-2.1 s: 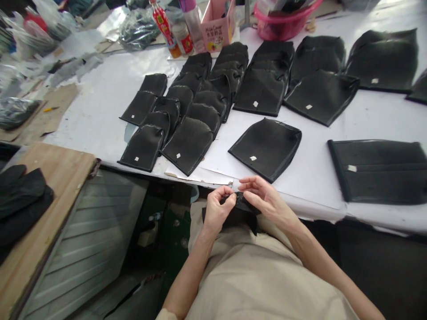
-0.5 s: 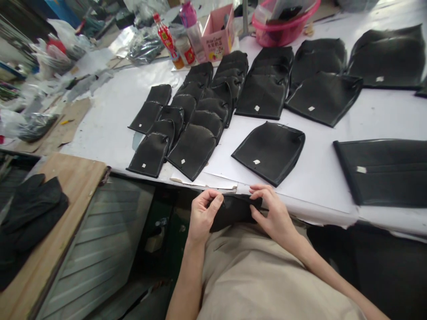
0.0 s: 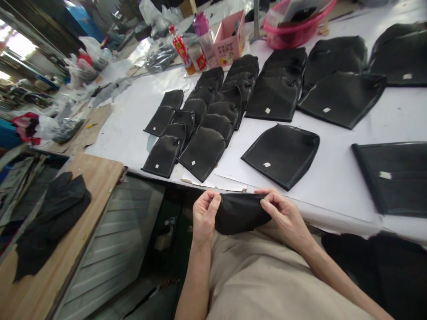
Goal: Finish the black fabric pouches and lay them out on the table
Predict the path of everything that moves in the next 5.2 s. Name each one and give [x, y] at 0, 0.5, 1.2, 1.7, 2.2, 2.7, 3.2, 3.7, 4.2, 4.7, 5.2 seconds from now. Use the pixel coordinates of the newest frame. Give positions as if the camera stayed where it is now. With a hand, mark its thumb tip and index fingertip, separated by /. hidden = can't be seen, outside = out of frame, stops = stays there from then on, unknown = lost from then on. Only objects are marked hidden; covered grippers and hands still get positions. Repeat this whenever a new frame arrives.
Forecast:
black fabric pouch: [239, 212] [238, 211] [239, 211] [242, 209] [246, 211] [247, 211] [251, 213] [252, 215] [250, 217] [249, 220] [253, 224]
left hand: [219, 196]/[220, 201] [213, 193]/[214, 200] [215, 195]/[215, 202] [215, 195]/[215, 202] [218, 194]/[217, 202] [219, 195]/[221, 196] [238, 203]/[236, 208] [245, 208]/[243, 205] [248, 202]/[246, 210] [251, 204]/[246, 210] [252, 207]/[249, 212]
right hand: [263, 200]/[268, 211] [263, 203]/[265, 200] [268, 199]/[272, 205] [270, 197]/[276, 203] [274, 196]/[275, 203] [271, 194]/[276, 201] [266, 199]/[273, 204] [259, 203]/[267, 208] [256, 213]/[260, 214] [254, 214]/[256, 217] [256, 208]/[257, 200]

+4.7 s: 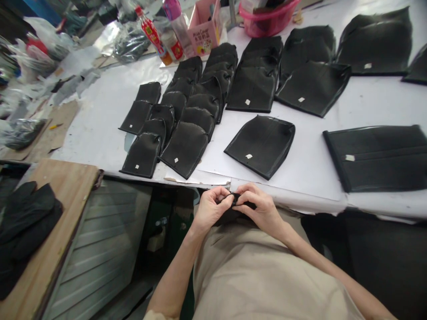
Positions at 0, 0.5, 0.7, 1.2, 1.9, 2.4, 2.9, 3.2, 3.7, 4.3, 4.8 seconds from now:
black fabric pouch: [232, 212] [236, 215] [237, 215] [235, 214] [235, 210] [234, 212] [220, 211] [220, 208] [220, 208] [215, 206] [216, 204]
left hand: [234, 196]/[229, 202] [235, 199]/[233, 203] [235, 200]/[233, 204] [233, 197]/[232, 201] [240, 199]/[236, 200] [237, 199]/[231, 203] [221, 195]/[213, 203] [216, 193]/[210, 202] [216, 194]/[212, 205] [194, 188]/[193, 201] [187, 184]/[190, 194]
right hand: [236, 205]/[238, 208] [238, 199]/[239, 191] [239, 200]/[240, 193] [240, 211]/[240, 202] [242, 197]/[245, 200] [236, 197]/[241, 200] [232, 205]/[236, 205] [233, 206]/[238, 207] [231, 199]/[238, 202] [237, 197]/[243, 197] [245, 191]/[242, 180]

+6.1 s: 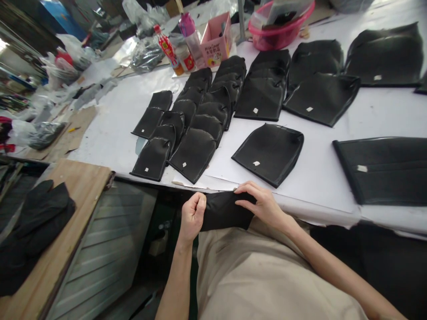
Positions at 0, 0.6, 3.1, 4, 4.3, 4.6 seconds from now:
black fabric pouch: [225, 211] [226, 211] [230, 218] stops
left hand: [204, 197]/[203, 209] [208, 199]/[207, 211] [215, 203]/[216, 212] [217, 201]/[217, 211] [218, 202]/[218, 212] [220, 203]/[221, 212]
right hand: [237, 202]/[236, 196] [237, 202]/[237, 199] [240, 209]/[242, 207] [233, 207]/[236, 207] [235, 204]/[238, 207] [232, 209]/[235, 209]

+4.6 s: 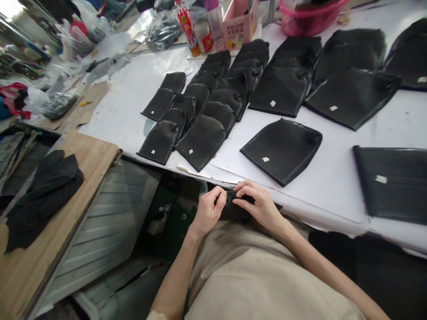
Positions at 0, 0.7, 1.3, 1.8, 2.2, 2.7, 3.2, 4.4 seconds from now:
black fabric pouch: [232, 208] [233, 214] [234, 211] [235, 212] [237, 214] [236, 216] [234, 216] [236, 208]
left hand: [224, 193]/[224, 203] [228, 196]/[230, 202] [229, 195]/[229, 200] [232, 200]/[237, 196] [232, 200]/[235, 204] [230, 203]/[233, 205] [230, 198]/[231, 195] [213, 191]/[210, 196]
right hand: [235, 201]/[239, 202] [236, 204]/[236, 207] [236, 198]/[240, 200] [237, 198]/[238, 200] [239, 195]/[239, 202] [237, 197]/[235, 203] [237, 201]/[238, 204] [263, 190]/[267, 201]

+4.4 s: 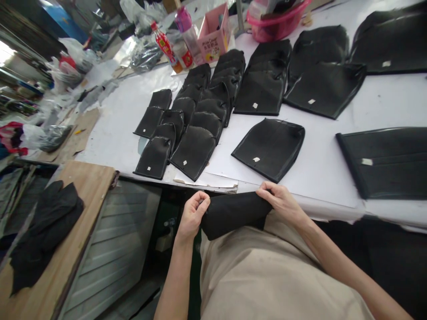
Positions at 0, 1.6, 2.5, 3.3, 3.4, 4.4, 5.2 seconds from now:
black fabric pouch: [234, 212] [217, 208] [45, 205] stops
black fabric pouch: [270, 148] [270, 148] [261, 150] [239, 194] [236, 192] [232, 196] [244, 204]
left hand: [209, 199]/[208, 204] [186, 208]/[194, 200] unknown
right hand: [256, 191]/[263, 200] [244, 171]/[236, 171] [260, 178]/[261, 175] [272, 170]/[277, 164] [272, 170]/[276, 165] [278, 173]/[266, 181] [259, 195]/[260, 193]

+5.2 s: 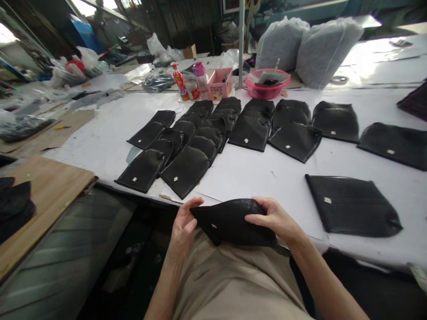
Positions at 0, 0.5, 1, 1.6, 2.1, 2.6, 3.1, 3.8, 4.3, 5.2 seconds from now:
black fabric pouch: [234, 222] [259, 225] [244, 224] [241, 236] [224, 232] [227, 235] [227, 233] stops
left hand: [200, 216]/[197, 200] [209, 235]/[205, 231] [215, 221]/[217, 222] [206, 212]/[204, 205] [198, 212]/[197, 219] [196, 213]/[194, 222] [194, 213]/[192, 223] [194, 215]/[191, 225] [194, 216]/[192, 226] [186, 217]/[189, 218]
right hand: [245, 217]/[246, 216] [284, 216]/[285, 210] [259, 209]/[258, 205] [248, 210]/[244, 207] [258, 221]/[246, 199] [247, 212]/[248, 213] [246, 210]/[250, 213] [247, 209]/[253, 215] [247, 210]/[257, 216] [244, 209]/[254, 213]

